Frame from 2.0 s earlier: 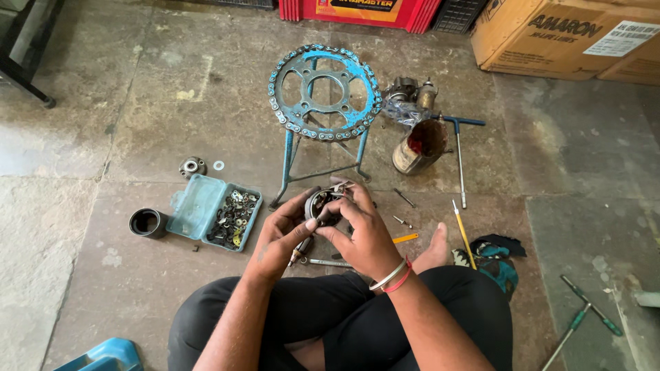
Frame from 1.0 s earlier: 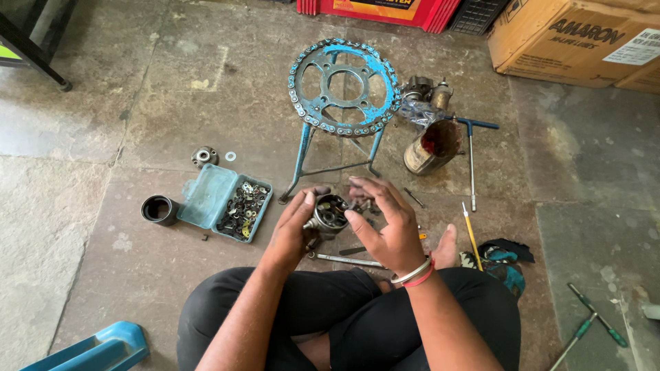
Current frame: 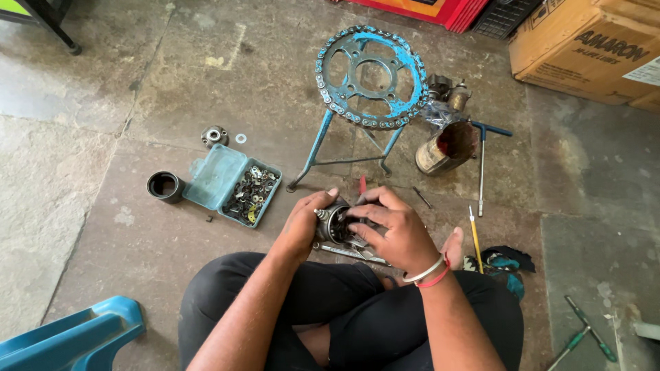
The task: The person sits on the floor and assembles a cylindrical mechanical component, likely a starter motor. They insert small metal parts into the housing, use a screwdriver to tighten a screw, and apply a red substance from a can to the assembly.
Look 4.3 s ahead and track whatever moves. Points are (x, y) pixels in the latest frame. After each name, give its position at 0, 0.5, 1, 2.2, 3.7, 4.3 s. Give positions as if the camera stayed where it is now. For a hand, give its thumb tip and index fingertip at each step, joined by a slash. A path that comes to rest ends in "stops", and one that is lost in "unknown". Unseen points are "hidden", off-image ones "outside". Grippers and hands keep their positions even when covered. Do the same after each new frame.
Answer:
cylindrical metal motor end housing: (336, 224) (328, 212) (315, 207) (330, 219) stops
left hand: (332, 191)/(340, 205) (318, 181)/(325, 203) (299, 170)/(313, 186) (323, 184)/(332, 201) stops
right hand: (355, 229)/(350, 213) (353, 251)/(346, 226) (349, 227)/(358, 215) (342, 228)/(348, 214) (344, 226)/(351, 218) (344, 225)/(349, 213)

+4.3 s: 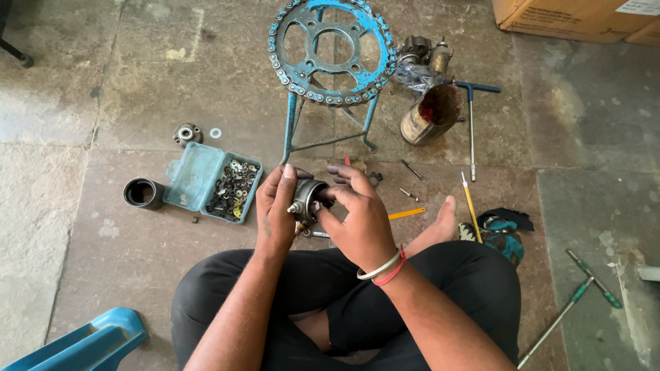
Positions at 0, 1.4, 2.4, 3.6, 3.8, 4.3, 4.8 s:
cylindrical metal motor end housing: (309, 201) (314, 203) (308, 199) (311, 203) (304, 200) (292, 199) (298, 197)
left hand: (287, 170)/(306, 179) (288, 177)/(304, 183) (278, 173)/(301, 179) (281, 177)/(302, 184) (270, 174)/(294, 179) (253, 172)/(280, 174) (263, 168)/(289, 174)
right hand: (319, 207)/(323, 194) (323, 211)/(325, 195) (327, 208)/(328, 193) (327, 209)/(333, 198) (330, 206)/(334, 199) (344, 188)/(332, 186) (357, 176)/(346, 183)

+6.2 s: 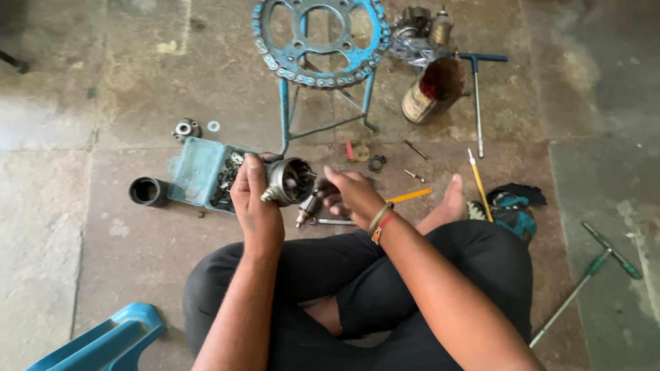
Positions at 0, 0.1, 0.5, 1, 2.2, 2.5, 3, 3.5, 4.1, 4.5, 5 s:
cylindrical metal motor end housing: (291, 180) (280, 176) (277, 178) (277, 175) (284, 174) (310, 190) (332, 201) (324, 203) (300, 191) (301, 216) (303, 216)
left hand: (249, 160)/(276, 160) (234, 158)/(265, 156) (235, 155)/(267, 154) (236, 156)/(267, 157) (246, 154)/(275, 156) (294, 171)/(311, 173) (320, 170)/(322, 161) (312, 170)/(316, 168) (277, 175)/(291, 166) (291, 173)/(298, 169) (296, 175)/(301, 173)
right hand: (330, 174)/(326, 189) (337, 186)/(333, 188) (338, 188)/(341, 192) (351, 187)/(347, 188) (346, 183)/(342, 184) (343, 166)/(336, 162) (337, 167)/(330, 161) (334, 163)/(330, 155) (361, 168)/(355, 162) (346, 195)/(337, 188) (332, 212)/(327, 203)

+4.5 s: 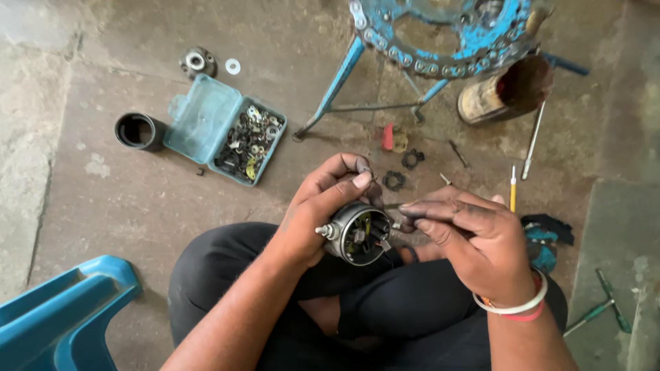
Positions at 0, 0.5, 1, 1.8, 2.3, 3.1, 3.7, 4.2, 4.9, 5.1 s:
cylindrical metal motor end housing: (358, 234) (357, 232) (358, 237) (352, 235) (345, 226) (346, 221) stops
left hand: (359, 178)/(366, 173) (362, 180)/(366, 178) (371, 188)/(371, 183) (361, 184)/(364, 178) (345, 171)/(350, 167) (347, 168)/(347, 162) stops
right hand: (421, 224)/(412, 214) (398, 240)/(397, 230) (379, 252)/(382, 243) (368, 256)/(364, 245) (380, 248)/(378, 229) (363, 229)/(367, 217) (365, 234)/(360, 222) (369, 237)/(366, 226) (366, 238)/(366, 225) (366, 243)/(365, 230)

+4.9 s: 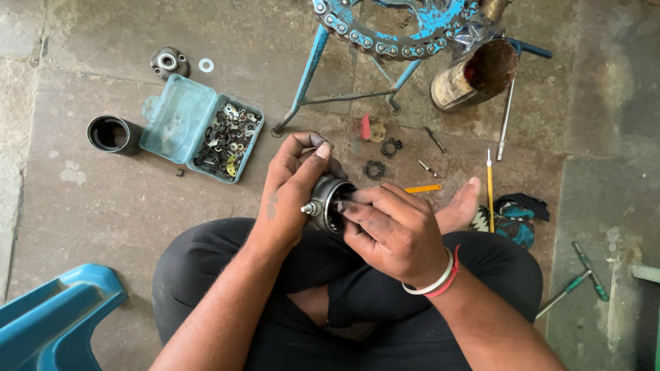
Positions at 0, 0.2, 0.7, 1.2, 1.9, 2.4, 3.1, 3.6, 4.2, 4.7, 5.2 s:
cylindrical metal motor end housing: (331, 204) (333, 204) (331, 209) (327, 204) (398, 140) (384, 141) (367, 148) (355, 140) (336, 136) (339, 137) (328, 123)
metal spring clip: hidden hidden hidden hidden (362, 200) (362, 200) (362, 200) (362, 200) (357, 192) (354, 168) (370, 153)
left hand: (324, 148)/(327, 146) (325, 150)/(326, 145) (329, 153)/(330, 151) (322, 146)/(329, 147) (285, 156)/(275, 155) (373, 178)/(378, 140) (365, 176)/(363, 153) (366, 168)/(351, 150) (353, 163)/(334, 148) (349, 165)/(338, 148) (337, 148)/(327, 131)
right hand: (349, 220)/(347, 206) (349, 225)/(346, 211) (345, 233)/(345, 219) (329, 234)/(338, 209) (391, 167)/(408, 147) (380, 168)/(389, 148) (371, 175)/(387, 131) (395, 148)/(393, 128) (356, 194)/(359, 187) (360, 162)/(352, 156) (398, 152)/(379, 135)

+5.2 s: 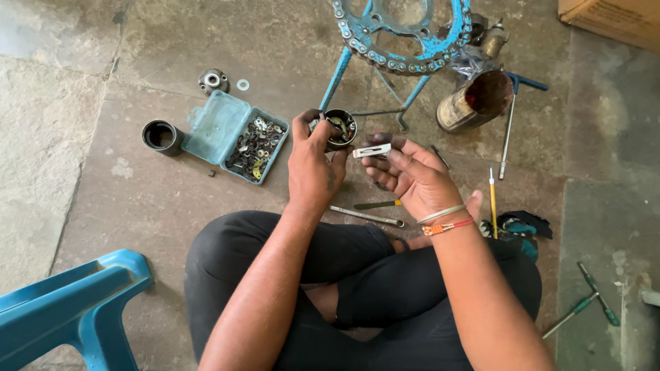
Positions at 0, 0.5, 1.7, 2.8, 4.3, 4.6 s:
cylindrical metal motor end housing: (337, 129) (344, 131) (354, 136) (360, 142) stops
metal spring clip: (372, 151) (390, 141) (374, 151) (375, 157) (393, 154) (390, 159)
left hand: (345, 150)/(337, 135) (349, 153)/(342, 136) (345, 155)/(355, 144) (351, 157)/(358, 149) (361, 157)/(361, 140) (357, 163)/(360, 144)
right hand: (397, 155)/(381, 141) (392, 155)/(396, 120) (382, 156)/(375, 153) (385, 153)/(383, 170) (383, 163)/(382, 140) (393, 167)/(391, 148)

